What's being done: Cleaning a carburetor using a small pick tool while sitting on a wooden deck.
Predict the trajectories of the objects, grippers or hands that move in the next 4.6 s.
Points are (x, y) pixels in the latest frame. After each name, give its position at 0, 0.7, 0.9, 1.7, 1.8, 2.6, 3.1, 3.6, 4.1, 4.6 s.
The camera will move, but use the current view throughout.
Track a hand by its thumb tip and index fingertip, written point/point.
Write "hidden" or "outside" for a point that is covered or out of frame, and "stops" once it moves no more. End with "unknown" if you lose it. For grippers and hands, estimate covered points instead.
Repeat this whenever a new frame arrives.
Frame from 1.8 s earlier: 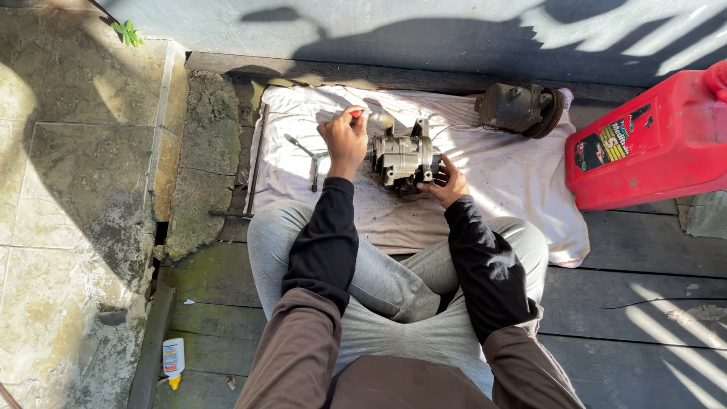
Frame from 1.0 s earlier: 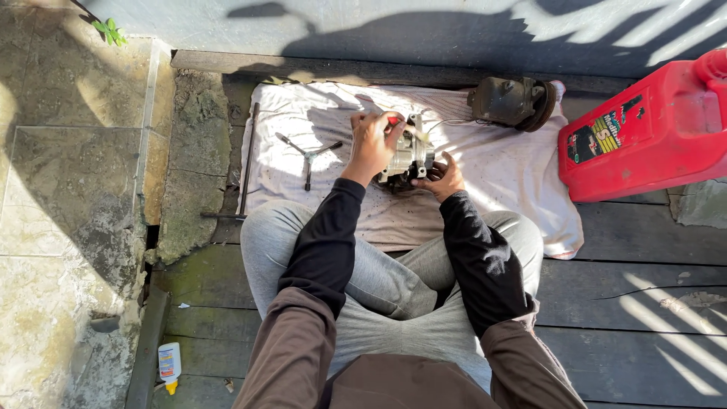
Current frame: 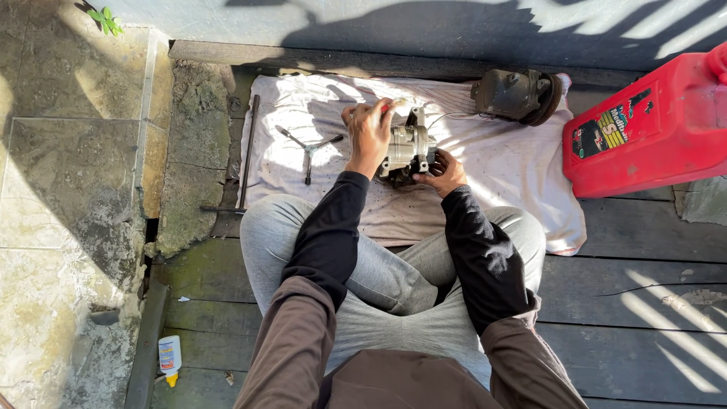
small red-handled brush: (395, 105) (413, 122) (401, 111) (405, 123) (404, 119) (377, 109) (394, 116) (398, 121) (395, 122) (391, 111)
left hand: (392, 106)/(390, 103) (414, 119)/(410, 115) (403, 109)/(401, 109) (405, 124)/(405, 120) (401, 118)/(404, 114) (377, 105)/(378, 105) (397, 115)/(393, 113) (398, 114)/(395, 115) (395, 118)/(394, 118) (393, 110)/(391, 108)

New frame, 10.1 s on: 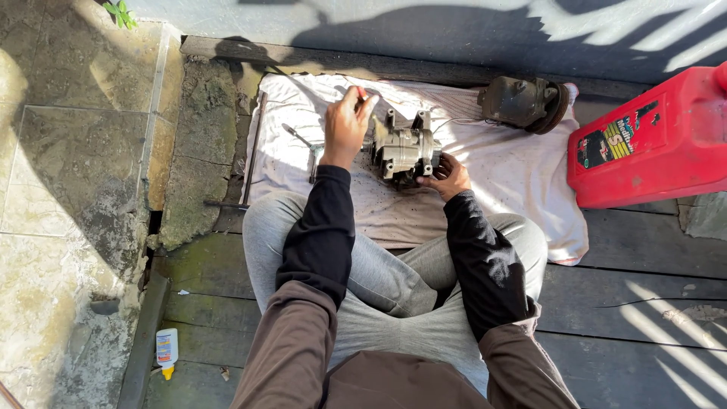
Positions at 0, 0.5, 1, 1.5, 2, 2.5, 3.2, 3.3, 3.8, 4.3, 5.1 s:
small red-handled brush: (368, 107) (365, 105) (367, 110) (367, 105) (397, 116) (413, 127) (410, 113) (412, 123) (388, 114) (379, 123) (373, 120)
left hand: (371, 96)/(368, 103) (365, 94)/(358, 102) (353, 100)/(355, 100) (362, 100)/(365, 96) (395, 111)/(396, 107) (411, 118)/(411, 114) (410, 114)/(409, 109) (412, 122)/(409, 119) (389, 108)/(386, 108) (381, 118)/(377, 115) (364, 107)/(367, 114)

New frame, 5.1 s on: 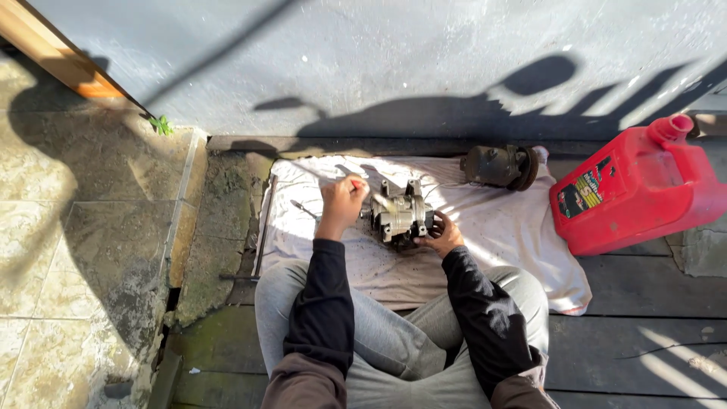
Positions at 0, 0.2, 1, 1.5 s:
small red-handled brush: (371, 193) (364, 195) (372, 207) (386, 204)
left hand: (363, 183)/(366, 189) (362, 190)/(359, 191) (371, 201)/(370, 199) (385, 203)/(383, 199)

